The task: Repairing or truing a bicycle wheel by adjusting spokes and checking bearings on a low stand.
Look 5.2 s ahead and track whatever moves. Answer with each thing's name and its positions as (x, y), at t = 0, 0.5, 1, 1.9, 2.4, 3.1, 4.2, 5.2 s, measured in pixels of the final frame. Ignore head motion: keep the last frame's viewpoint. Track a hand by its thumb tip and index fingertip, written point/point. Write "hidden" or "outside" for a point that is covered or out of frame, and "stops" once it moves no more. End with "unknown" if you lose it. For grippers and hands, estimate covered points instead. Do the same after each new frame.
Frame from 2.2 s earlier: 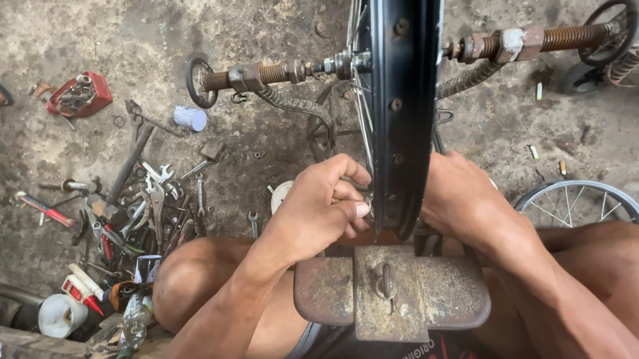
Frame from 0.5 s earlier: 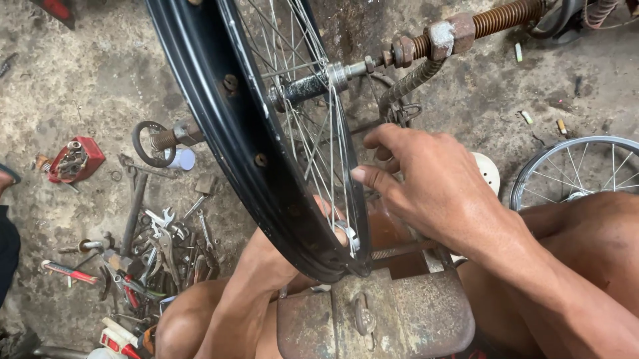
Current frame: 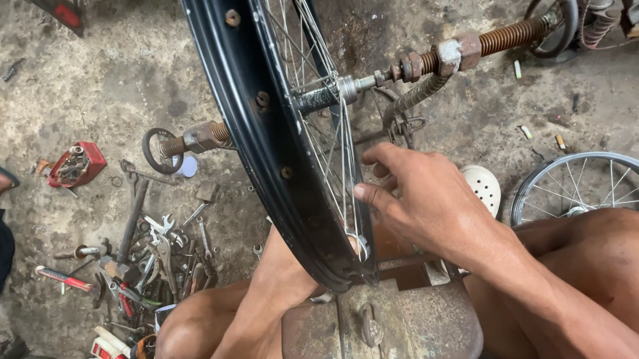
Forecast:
black-rimmed spoked bicycle wheel: (292, 130) (355, 127) (375, 116) (359, 129) (368, 124) (350, 132) (345, 120) (265, 128)
round metal spoke wrench: (356, 245) (327, 220) (296, 195) (289, 186) (294, 181) (291, 180) (315, 202) (335, 220)
left hand: (351, 240)/(340, 233) (349, 238)/(352, 234) (290, 196)/(291, 191) (285, 191)/(284, 183) (288, 187)/(288, 180) (288, 186)/(286, 179) (311, 201)/(313, 192) (326, 223)/(321, 209)
right hand: (351, 192)/(365, 162) (367, 203)/(368, 191) (402, 177)/(396, 163) (382, 160)/(375, 147) (381, 204)/(362, 206) (401, 154)/(392, 142) (366, 179)/(349, 160) (356, 190)/(345, 176)

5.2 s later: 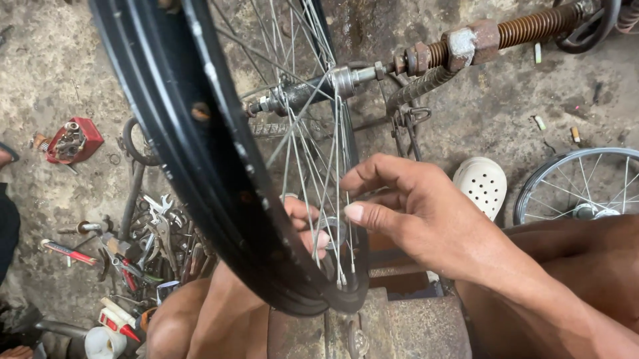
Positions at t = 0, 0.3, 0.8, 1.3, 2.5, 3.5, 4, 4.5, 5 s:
black-rimmed spoked bicycle wheel: (255, 140) (235, 143) (240, 141) (237, 135) (287, 135) (344, 124) (371, 127) (360, 130) (347, 131)
round metal spoke wrench: (330, 232) (323, 225) (324, 233) (344, 245) (356, 254) (356, 242) (355, 238) (351, 249) (344, 236)
left hand: (320, 236)/(317, 220) (317, 231)/(313, 220) (312, 238)/(311, 225) (332, 248)/(328, 236) (351, 250)/(337, 234) (347, 239)/(354, 236) (354, 243)/(354, 237) (352, 237)/(334, 243) (336, 240)/(350, 230)
right hand: (352, 211)/(342, 192) (352, 215)/(346, 197) (356, 211)/(349, 198) (356, 214)/(347, 195) (349, 199)/(353, 157) (373, 216)/(351, 194) (357, 208)/(377, 211) (357, 215)/(362, 212) (375, 217)/(352, 205)

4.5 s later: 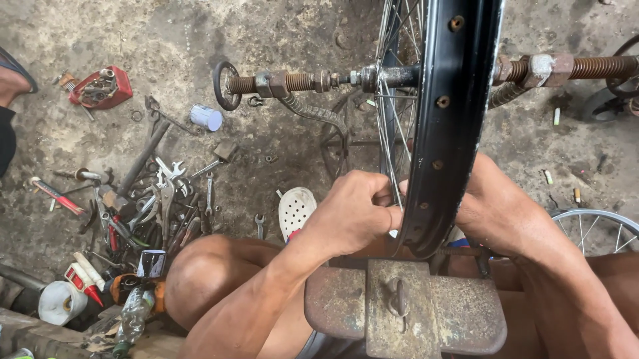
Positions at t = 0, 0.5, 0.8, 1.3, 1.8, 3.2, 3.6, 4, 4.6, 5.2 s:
black-rimmed spoked bicycle wheel: (437, 115) (427, 111) (422, 109) (427, 112) (405, 109) (414, 110) (409, 108) (419, 108) (424, 107) (446, 112)
round metal spoke wrench: (394, 225) (390, 212) hidden hidden hidden hidden hidden hidden (389, 219) (379, 203)
left hand: (398, 214)/(378, 217) (381, 214)/(398, 208) (387, 222)/(405, 209) (398, 217)/(399, 211) (404, 211)/(399, 219) (397, 218)/(405, 214) (391, 217)/(400, 218) (401, 213)/(402, 221) (391, 221)/(396, 218) (370, 210)/(372, 197)
right hand: (414, 191)/(414, 192) (432, 195)/(410, 181) (425, 196)/(406, 171) (426, 192)/(413, 180) (423, 191)/(407, 150) (429, 201)/(405, 165) (427, 197)/(405, 161) (426, 202)/(407, 170) (435, 193)/(421, 164) (419, 204)/(420, 221)

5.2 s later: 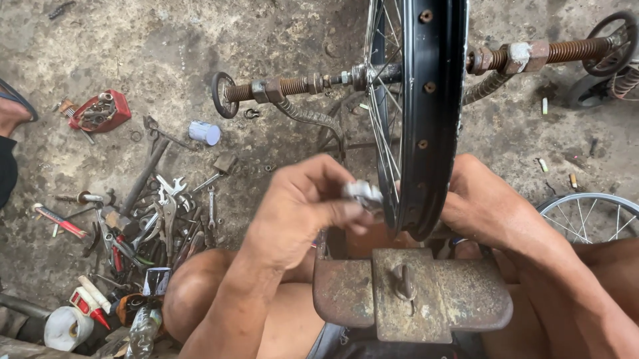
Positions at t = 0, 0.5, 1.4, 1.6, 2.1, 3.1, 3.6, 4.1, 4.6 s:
black-rimmed spoked bicycle wheel: (419, 108) (399, 124) (393, 127) (392, 124) (392, 122) (394, 124) (391, 121) stops
round metal spoke wrench: (363, 195) (306, 153) stops
left hand: (356, 203)/(357, 190) (302, 163)/(297, 148) stops
right hand: (402, 195)/(404, 212) (397, 190)/(398, 210) (420, 174)/(414, 181) (402, 195)/(389, 180) (420, 184)/(415, 187) (438, 160)/(433, 158) (407, 198)/(407, 199) (411, 181)/(406, 177) (408, 197)/(406, 195)

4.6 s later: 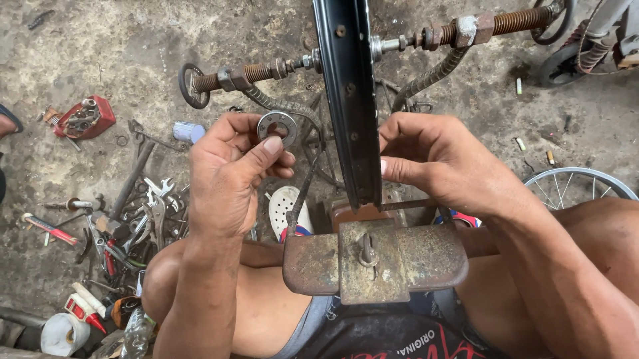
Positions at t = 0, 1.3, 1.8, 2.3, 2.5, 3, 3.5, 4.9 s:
black-rimmed spoked bicycle wheel: (349, 94) (279, 78) (273, 77) (306, 76) (313, 81) (354, 80) (358, 78) (328, 73)
round metal spoke wrench: (277, 130) (354, 197) (354, 188) (356, 195) (364, 180) hidden hidden hidden
left hand: (273, 138)/(268, 125) (340, 202)/(338, 187) (333, 174)/(341, 171) (357, 202)/(353, 182) (351, 177)/(352, 173) (356, 184)/(354, 189) (357, 182)/(355, 189) (346, 186)/(366, 176)
right hand: (373, 167)/(372, 166) (369, 159)/(354, 147) (370, 192)/(368, 187) (367, 190)/(369, 182) (362, 185)/(365, 186) (368, 177)/(355, 176) (366, 181)/(358, 180) (363, 143)/(360, 124)

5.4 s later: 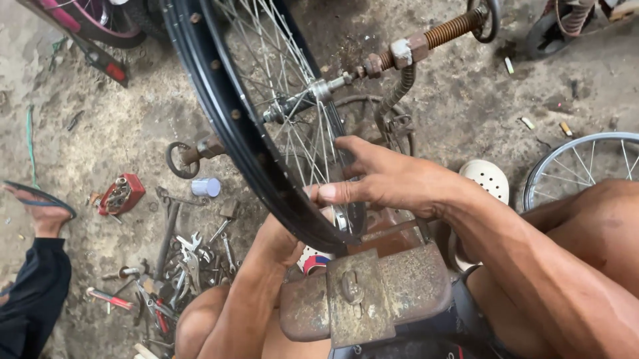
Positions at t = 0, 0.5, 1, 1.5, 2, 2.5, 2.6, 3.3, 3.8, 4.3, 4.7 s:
black-rimmed spoked bicycle wheel: (272, 118) (269, 122) (287, 129) (297, 130) (296, 126) (283, 123) (278, 123) (273, 123) (273, 123) (259, 115) (259, 131)
round metal spoke wrench: (340, 217) (330, 214) (319, 210) (308, 206) (309, 207) hidden hidden hidden hidden hidden (334, 216)
left hand: (331, 208)/(338, 196) (338, 210)/(337, 211) (343, 194)/(350, 200) (309, 208)/(307, 203) (309, 207)/(304, 205) (301, 214)/(299, 211) (300, 215)/(300, 212) (312, 218)/(317, 219) (321, 220)/(323, 222) (320, 219)/(317, 210) (318, 204)/(320, 210)
right hand: (321, 192)/(341, 139) (325, 192)/(333, 141) (324, 194)/(323, 151) (325, 197)/(318, 160) (322, 189)/(328, 146) (328, 177)/(331, 143) (330, 180)/(332, 139) (330, 190)/(330, 142) (331, 187)/(329, 147) (331, 189)/(322, 173) (332, 193)/(320, 178)

